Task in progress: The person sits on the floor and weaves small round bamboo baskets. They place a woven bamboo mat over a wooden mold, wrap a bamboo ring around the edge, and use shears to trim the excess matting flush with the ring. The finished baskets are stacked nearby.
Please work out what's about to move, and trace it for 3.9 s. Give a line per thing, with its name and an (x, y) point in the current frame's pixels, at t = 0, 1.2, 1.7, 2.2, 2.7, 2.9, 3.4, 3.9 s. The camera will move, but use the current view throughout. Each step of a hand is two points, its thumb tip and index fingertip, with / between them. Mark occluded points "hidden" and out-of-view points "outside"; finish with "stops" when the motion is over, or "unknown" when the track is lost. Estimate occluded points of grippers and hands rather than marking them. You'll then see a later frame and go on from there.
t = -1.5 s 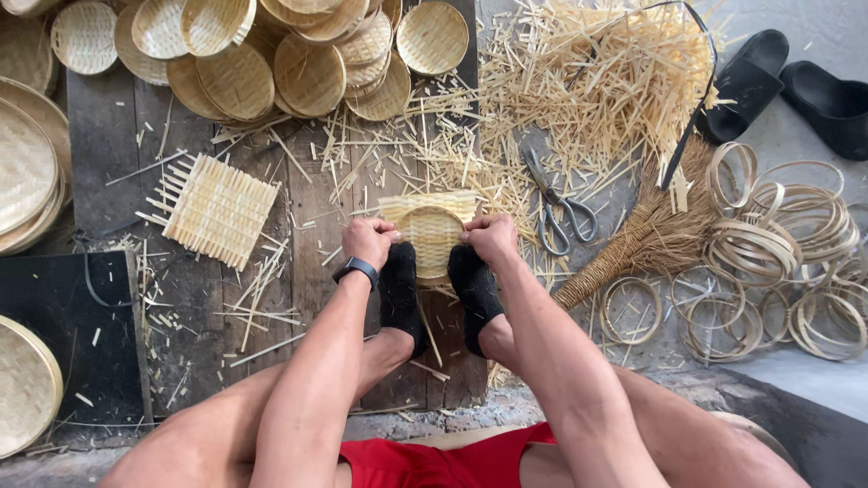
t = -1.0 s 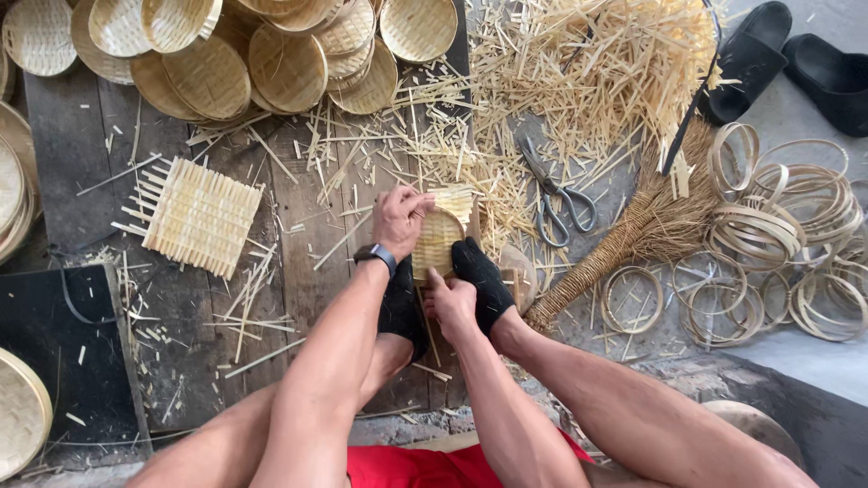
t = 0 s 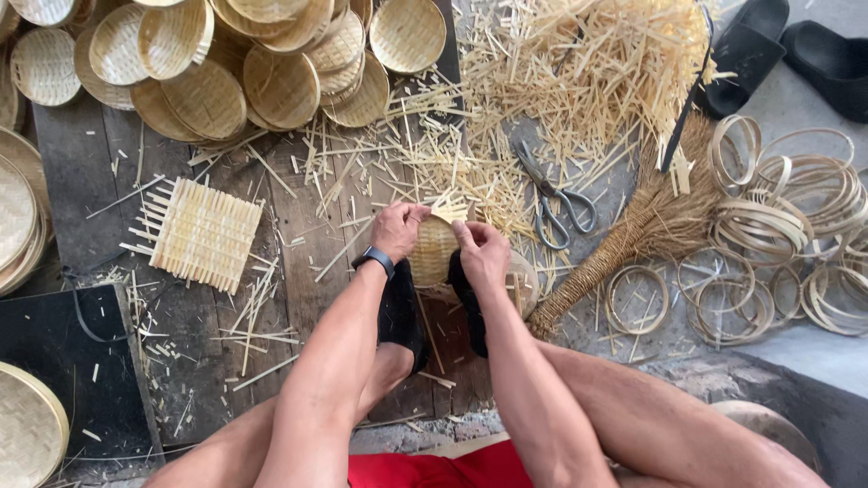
large metal shears: (549, 195) (554, 205) (553, 239) (509, 229) (523, 228) (502, 226) (497, 223) (496, 222)
round wooden mold with handle: hidden (431, 246) (445, 235) (440, 226) stops
woven bamboo mat: (435, 244) (426, 247) (443, 236) (442, 222) (445, 220) (450, 222) (445, 226) (443, 223)
left hand: (423, 207)/(426, 210) (457, 252)/(415, 219) (455, 256)/(459, 222) (457, 238)/(416, 205) (454, 237)/(427, 199) (457, 241)/(440, 199) (439, 248)/(452, 206) (460, 244)/(445, 201)
right hand: (453, 225)/(460, 233) (562, 247)/(582, 221) (536, 254)/(561, 250) (531, 238)/(540, 230) (531, 244)/(558, 227) (525, 239)/(535, 227) (525, 230)/(532, 222) (524, 227)/(533, 220)

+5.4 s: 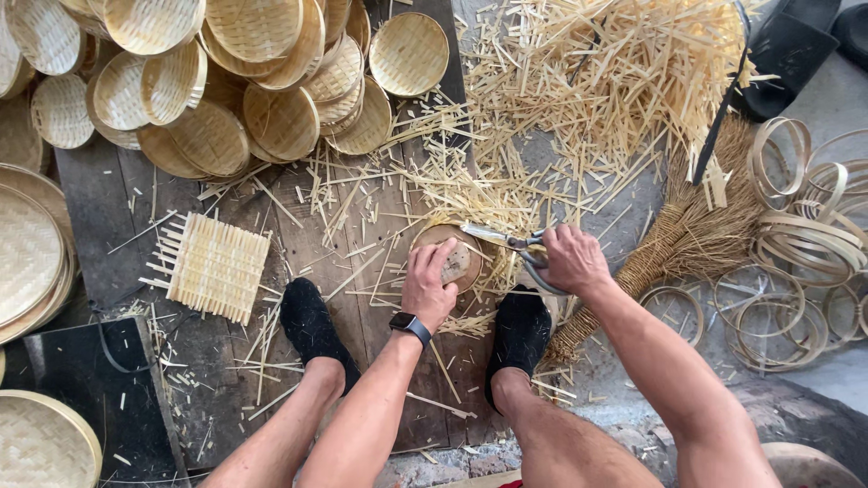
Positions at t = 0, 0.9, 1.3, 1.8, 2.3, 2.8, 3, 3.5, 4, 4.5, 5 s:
large metal shears: (515, 244) (519, 236) (519, 237) (548, 232) (557, 294) (583, 217) (608, 209) stops
round wooden mold with handle: (450, 260) (443, 259) (446, 258) (447, 261) (443, 278) (463, 286) (479, 282) (478, 250) (478, 244) (477, 247) (492, 271)
woven bamboo mat: (446, 256) (443, 257) (446, 256) (450, 261) (445, 274) (461, 278) (476, 271) (471, 250) (472, 243) (472, 243) (479, 232)
left hand: (446, 283)/(452, 242) (464, 279)/(457, 249) (446, 286)/(464, 269) (457, 274)/(442, 232) (422, 247)/(413, 241) (448, 250)/(449, 243) (469, 245)/(466, 238) (444, 224)/(446, 223) (443, 249)/(449, 242) (450, 251)/(457, 254) (468, 235)/(476, 221)
right hand: (543, 254)/(556, 241) (541, 251)/(555, 238) (534, 249)/(554, 241) (552, 251)/(571, 252) (564, 311)/(580, 306) (568, 250)/(586, 234) (507, 259)/(508, 246) (512, 254)/(509, 255) (508, 252)/(507, 254) (507, 250)/(502, 260) (491, 262)/(499, 250)

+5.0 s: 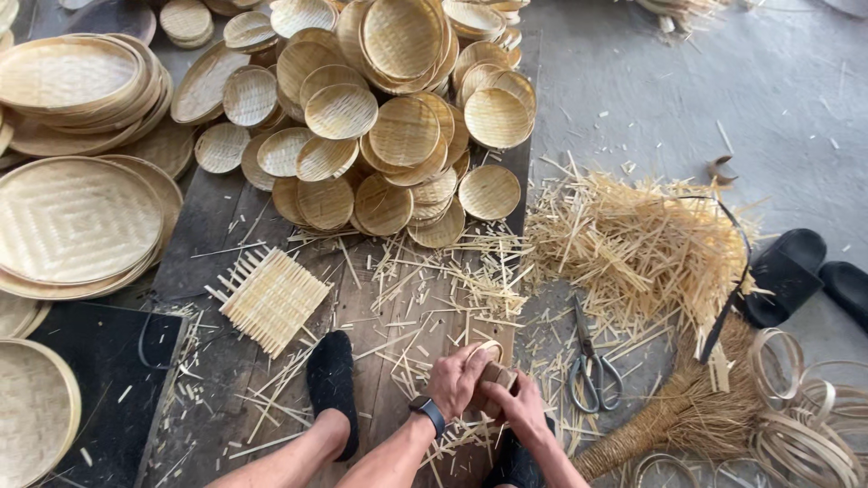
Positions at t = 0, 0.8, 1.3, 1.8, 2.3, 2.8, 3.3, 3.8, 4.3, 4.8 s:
round wooden mold with handle: (494, 386) (500, 391) (474, 354) (505, 359) (466, 359) (466, 359) (466, 359) hidden hidden hidden
woven bamboo mat: (481, 361) (347, 65) stops
woven bamboo mat: (274, 301) (274, 301) (274, 294) (278, 298) (275, 284) (270, 282) (245, 237) (477, 360) (466, 366) (469, 362)
left hand: (482, 350)/(487, 345) (267, 236)/(247, 241) (275, 332)/(251, 318) (233, 315)/(206, 297) (289, 328)/(255, 299) (286, 322)/(273, 303) (236, 258)/(238, 243) (450, 402)/(475, 391) (434, 356)/(424, 347) (438, 360)/(433, 354)
right hand: (489, 386)/(495, 380) (507, 394)/(506, 381) (472, 378)/(489, 349) (523, 361)/(522, 363) (505, 368)/(499, 371) (499, 376)/(495, 375) (495, 380)/(491, 380) (602, 200)/(639, 167) (500, 364)/(504, 362) (495, 368)/(506, 350)

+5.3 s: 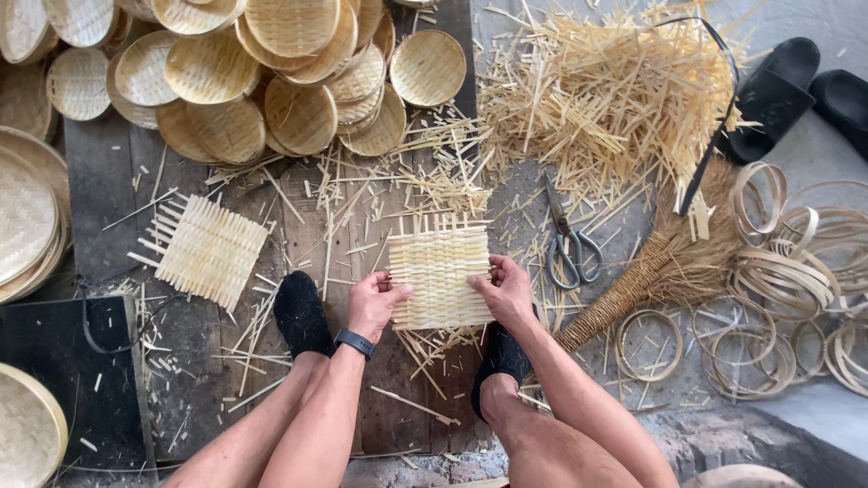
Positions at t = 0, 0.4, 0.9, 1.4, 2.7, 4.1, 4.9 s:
thin bamboo ring: (648, 346) (661, 349) (699, 327) (519, 287) (442, 315) (448, 291) (445, 287)
left hand: (408, 288)/(399, 273) (386, 277)/(367, 264) (353, 279)/(346, 266) (495, 371)/(468, 340) (372, 271)/(398, 284) (413, 291)/(409, 286) (414, 284)/(406, 280)
right hand: (470, 277)/(484, 258) (611, 335)/(658, 326) (657, 331)/(661, 326) (533, 321)/(523, 307) (502, 277)/(479, 275) (487, 283)/(492, 277) (478, 278)/(483, 272)

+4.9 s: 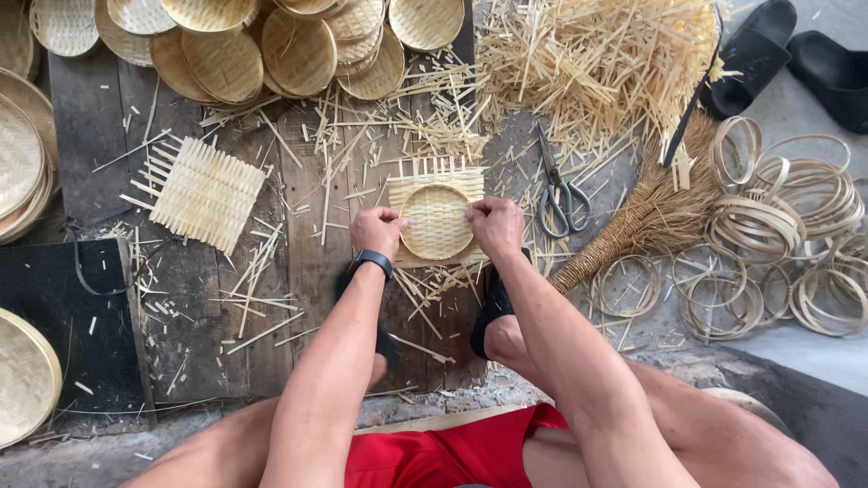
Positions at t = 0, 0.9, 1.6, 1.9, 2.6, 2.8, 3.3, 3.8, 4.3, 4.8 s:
woven bamboo mat: (437, 214) (437, 214) (449, 211) (453, 204) (451, 196) (451, 198) (440, 205) (430, 206) (431, 218) (428, 213)
thin bamboo ring: (437, 222) (440, 228) (443, 223) (447, 217) (447, 208) (448, 207) (440, 210) (430, 208) (432, 219) hidden
left hand: (404, 221)/(396, 218) (410, 221)/(398, 222) (441, 184)/(439, 179) (441, 176)/(442, 180) (444, 166)/(442, 169) (447, 165)/(440, 175) (436, 159)/(419, 151) (399, 184)/(394, 191) (429, 199)/(416, 180) (431, 250)/(424, 234)
right hand: (469, 211)/(474, 207) (486, 212)/(489, 207) (435, 256)/(434, 272) (436, 249)/(438, 268) (480, 125)/(484, 140) (472, 181)/(477, 183) (426, 153)/(434, 165) (408, 160)/(426, 167) (541, 156)/(547, 156) (554, 227)/(577, 206)

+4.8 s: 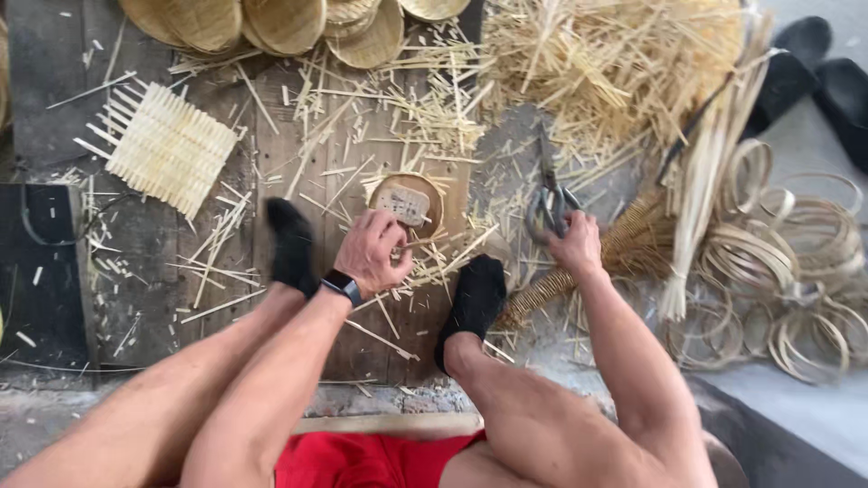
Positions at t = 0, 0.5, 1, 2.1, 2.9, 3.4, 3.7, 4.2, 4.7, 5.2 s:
large metal shears: (551, 197) (545, 197) (515, 205) (487, 228) (488, 231) (478, 211) (485, 207) (474, 205) (475, 200) (480, 201)
round wooden mold with handle: (406, 206) (415, 188) (416, 197) (422, 196) (419, 192) (424, 194) (417, 193) (426, 198) (415, 193) (413, 197)
woven bamboo mat: (406, 209) (415, 182) (411, 194) (415, 193) (415, 191) (424, 190) (414, 189) (422, 195) (414, 191) (412, 193)
left hand: (406, 249)/(399, 232) (437, 217)/(440, 193) (434, 214)/(441, 187) (437, 219)/(407, 167) (433, 222)/(413, 165) (442, 219)/(420, 172) (430, 216)/(417, 175) (419, 219)/(425, 175) (416, 215)/(425, 174) (425, 222)/(420, 183)
right hand: (542, 233)/(569, 214) (533, 225)/(533, 212) (488, 222)/(497, 223) (466, 246)/(475, 261) (477, 248)/(495, 261) (490, 224)/(515, 210) (500, 218)/(520, 206) (495, 211)/(515, 198) (503, 205)/(514, 195) (506, 203)/(516, 196)

